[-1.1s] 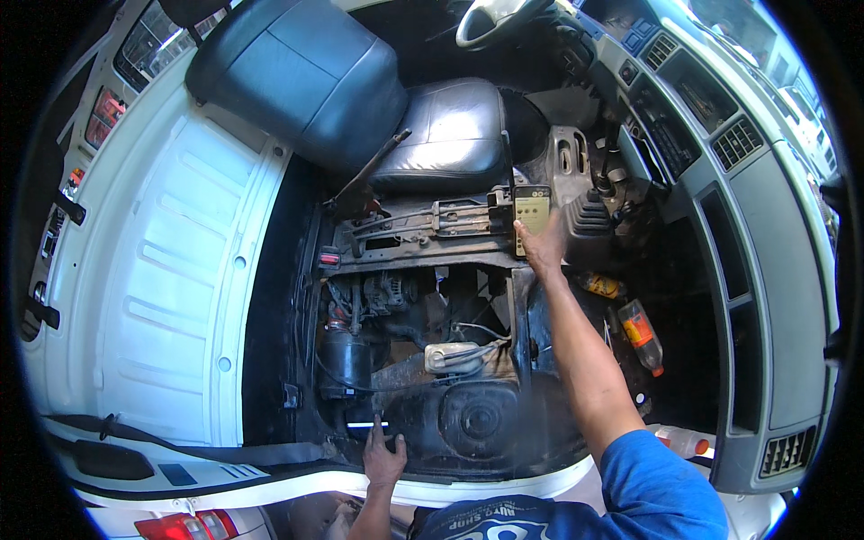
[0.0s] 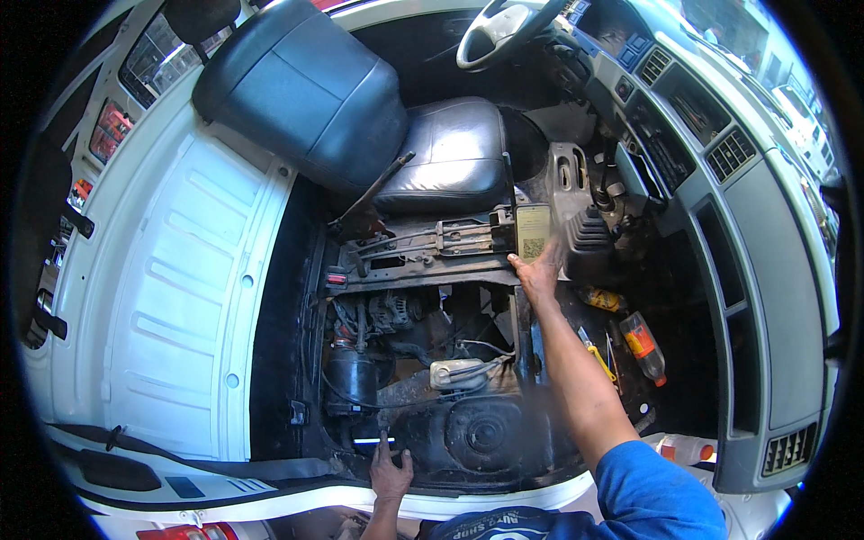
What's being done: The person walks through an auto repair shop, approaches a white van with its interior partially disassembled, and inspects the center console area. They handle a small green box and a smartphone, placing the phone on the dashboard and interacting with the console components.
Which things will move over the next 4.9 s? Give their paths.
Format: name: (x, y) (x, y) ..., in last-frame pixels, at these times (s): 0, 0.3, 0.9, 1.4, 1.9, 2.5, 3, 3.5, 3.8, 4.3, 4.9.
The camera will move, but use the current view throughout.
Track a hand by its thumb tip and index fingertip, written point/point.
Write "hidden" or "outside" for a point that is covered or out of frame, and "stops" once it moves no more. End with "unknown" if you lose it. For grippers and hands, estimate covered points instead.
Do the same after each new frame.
smartphone: (533, 236) (534, 238) (533, 238) (533, 237) (534, 238) (534, 237) (533, 238) (533, 239) (533, 237) (544, 233) (682, 300)
right hand: (511, 254)/(557, 232) (520, 233)/(555, 224) (533, 219)/(557, 213) (525, 213)/(555, 204) (527, 245)/(555, 230) (516, 248)/(553, 234) (519, 263)/(555, 239) (518, 269)/(555, 245) (513, 261)/(555, 236) (521, 255)/(565, 233) (635, 333)/(709, 280)

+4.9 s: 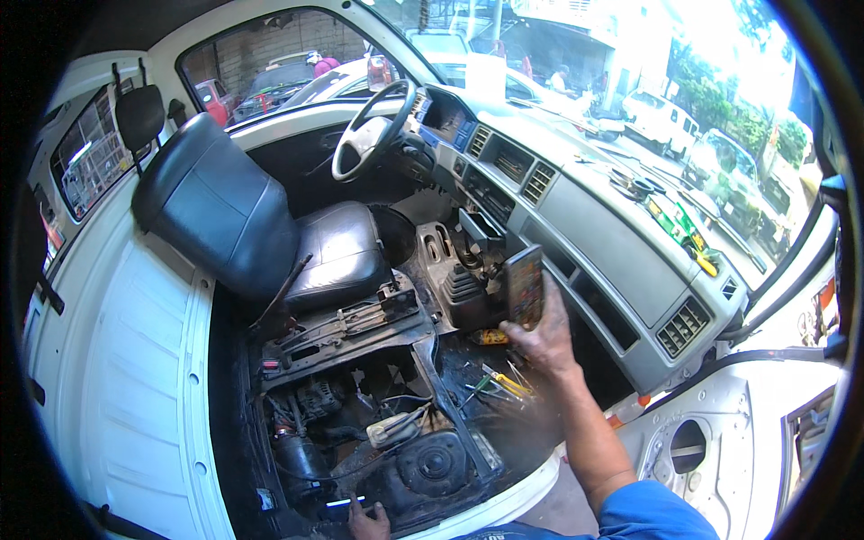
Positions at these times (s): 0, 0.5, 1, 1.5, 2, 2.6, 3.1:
smartphone: (524, 288) (512, 186) (502, 169) (506, 179) (484, 189) (476, 211) (443, 238)
right hand: (507, 328)/(546, 270) (490, 203)/(533, 176) (481, 182)/(529, 159) (491, 183)/(531, 153) (498, 211)/(479, 186) (499, 233)/(468, 194) (464, 366)/(434, 340)

